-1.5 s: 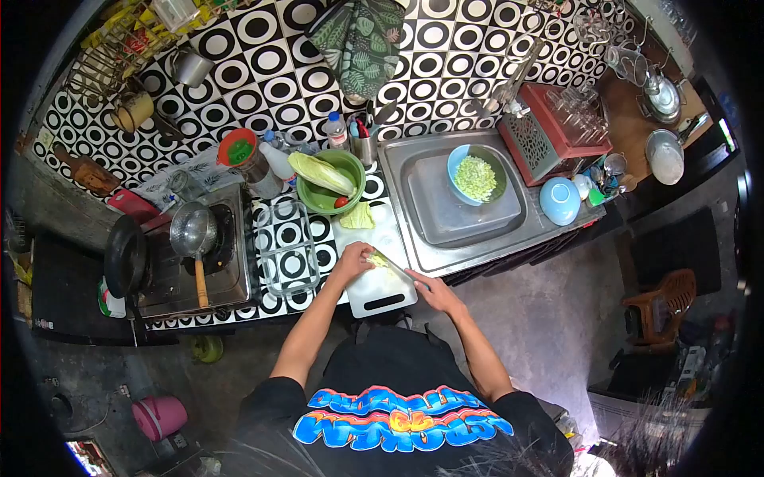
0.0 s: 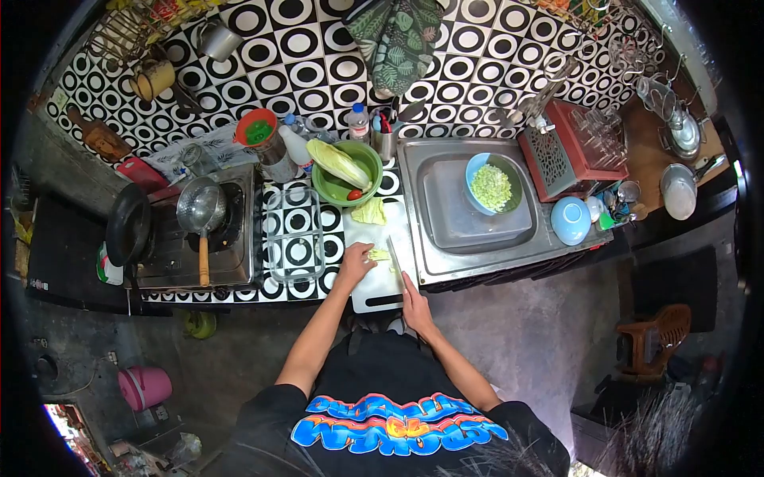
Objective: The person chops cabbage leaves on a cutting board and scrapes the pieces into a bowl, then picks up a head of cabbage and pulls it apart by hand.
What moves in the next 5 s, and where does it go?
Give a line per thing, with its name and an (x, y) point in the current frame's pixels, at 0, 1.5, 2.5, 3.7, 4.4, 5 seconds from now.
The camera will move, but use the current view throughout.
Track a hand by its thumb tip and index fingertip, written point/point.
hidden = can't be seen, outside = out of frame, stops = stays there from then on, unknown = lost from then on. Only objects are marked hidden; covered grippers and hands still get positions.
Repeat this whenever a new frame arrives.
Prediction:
kitchen knife with light blue handle: (398, 268) (393, 272) (386, 258) (392, 268) (382, 254) (387, 258)
right hand: (405, 291)/(405, 271) (403, 297)/(402, 275) (393, 283)/(391, 260) (399, 287)/(397, 268) (385, 277)/(385, 255) (396, 278)/(393, 259)

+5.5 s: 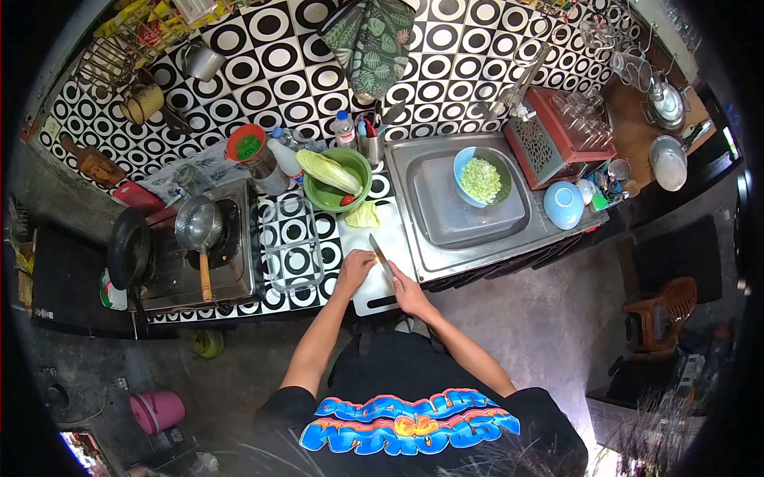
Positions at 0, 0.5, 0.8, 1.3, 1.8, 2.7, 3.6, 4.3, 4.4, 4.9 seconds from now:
right hand: (394, 279)/(390, 262) (388, 290)/(385, 268) (387, 284)/(384, 262) (385, 269)/(381, 249) (390, 277)/(386, 260) (387, 287)/(383, 266) (391, 275)/(388, 257) (390, 282)/(387, 265) stops

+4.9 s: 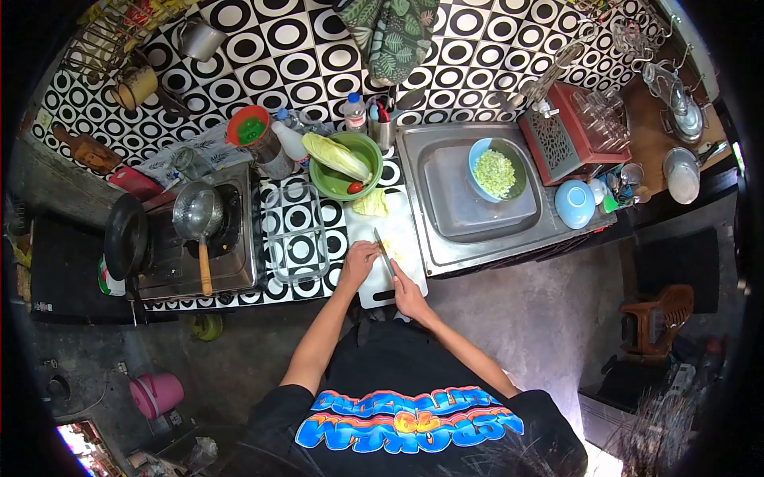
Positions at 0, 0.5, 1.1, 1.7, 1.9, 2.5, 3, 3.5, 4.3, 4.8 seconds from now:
right hand: (395, 278)/(393, 260) (389, 272)/(386, 250) (394, 258)/(391, 237) (392, 267)/(389, 248) (391, 270)/(389, 250) (390, 271)/(386, 250) (393, 261)/(390, 240) (389, 270)/(384, 248) (383, 271)/(379, 249) (391, 275)/(386, 254)

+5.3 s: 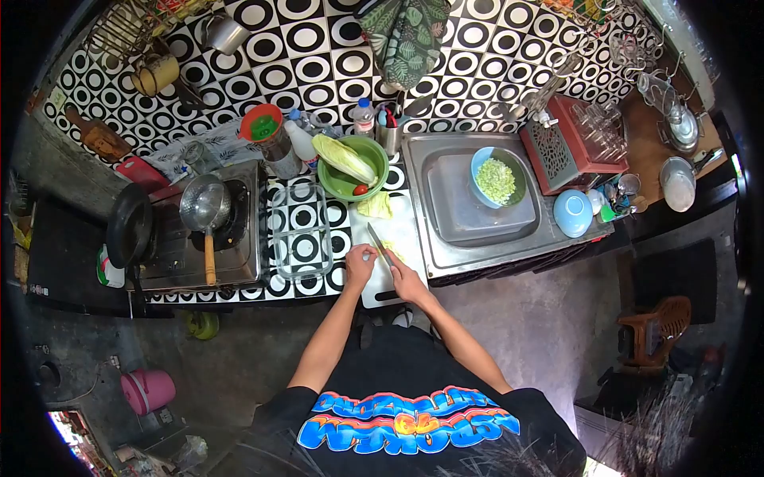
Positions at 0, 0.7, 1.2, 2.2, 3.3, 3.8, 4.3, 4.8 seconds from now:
kitchen knife with light blue handle: (382, 250) (381, 252) (388, 250) (421, 257) (409, 258) (406, 257) (405, 251) (405, 247)
left hand: (375, 254)/(374, 252) (373, 256)/(372, 256) (373, 246)/(366, 236) (382, 251)/(382, 248) (401, 261)/(402, 258) (395, 264)/(398, 259) stops
right hand: (393, 266)/(388, 246) (394, 275)/(389, 254) (400, 263)/(397, 253) (439, 271)/(438, 266) (417, 287)/(418, 261) (414, 287)/(414, 261) (412, 280)/(412, 253) (412, 273)/(411, 246)

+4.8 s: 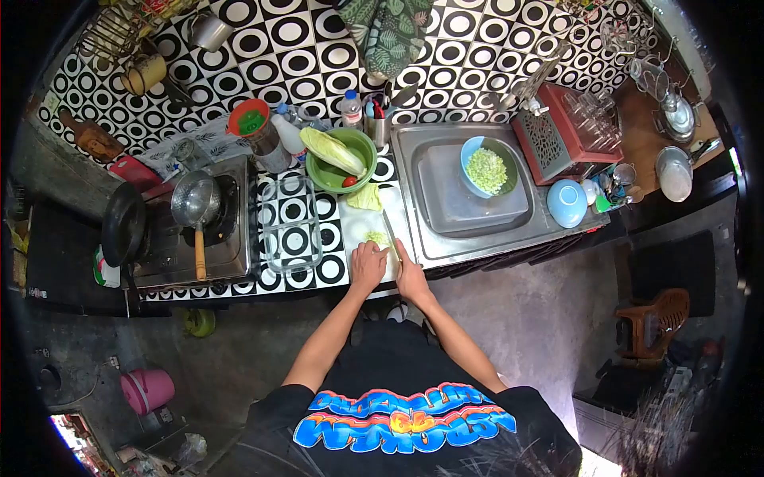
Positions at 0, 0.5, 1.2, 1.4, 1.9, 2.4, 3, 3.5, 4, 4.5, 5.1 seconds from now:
left hand: (384, 259)/(387, 249) (387, 261)/(390, 248) (387, 262)/(390, 250) (385, 266)/(390, 253) (385, 267)/(388, 252) (385, 267)/(388, 253) (384, 266)/(388, 256) (385, 265)/(386, 254) (374, 258)/(372, 251) (369, 247)/(371, 232) (359, 237)/(356, 225)

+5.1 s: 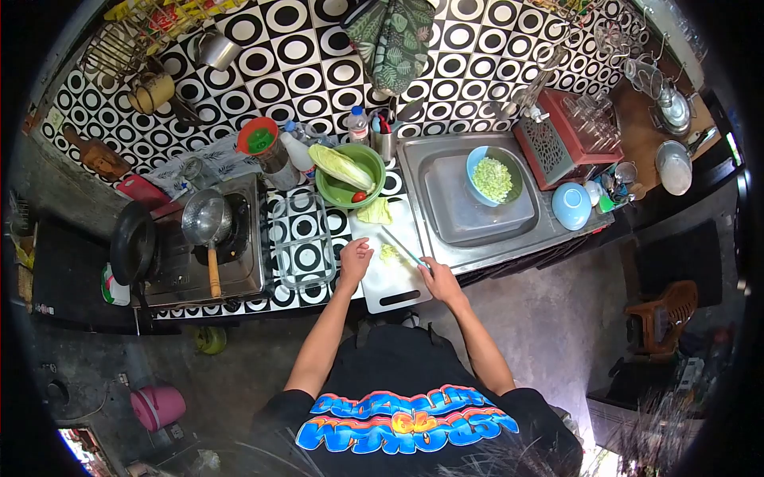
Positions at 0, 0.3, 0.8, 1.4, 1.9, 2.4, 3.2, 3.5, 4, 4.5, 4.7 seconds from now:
kitchen knife with light blue handle: (405, 249) (403, 256) (402, 274) (407, 260) (402, 255) (400, 246) (394, 233) (396, 232) (399, 229) (403, 243) (403, 254)
left hand: (371, 251)/(368, 239) (371, 247)/(369, 236) (371, 267)/(372, 261) (377, 266)/(378, 262) (371, 260)/(372, 256) (367, 256)/(367, 254) (367, 252)/(364, 251) (368, 251)/(365, 250) (371, 245)/(366, 244) stops
right hand: (421, 267)/(421, 260) (421, 271)/(422, 266) (422, 285)/(418, 277) (430, 263)/(425, 258) (424, 256)/(417, 250) (419, 245)/(409, 241) (410, 227)/(401, 224) (412, 226)/(402, 224) (420, 225)/(407, 222) (424, 246)/(412, 237) (425, 262)/(416, 250)

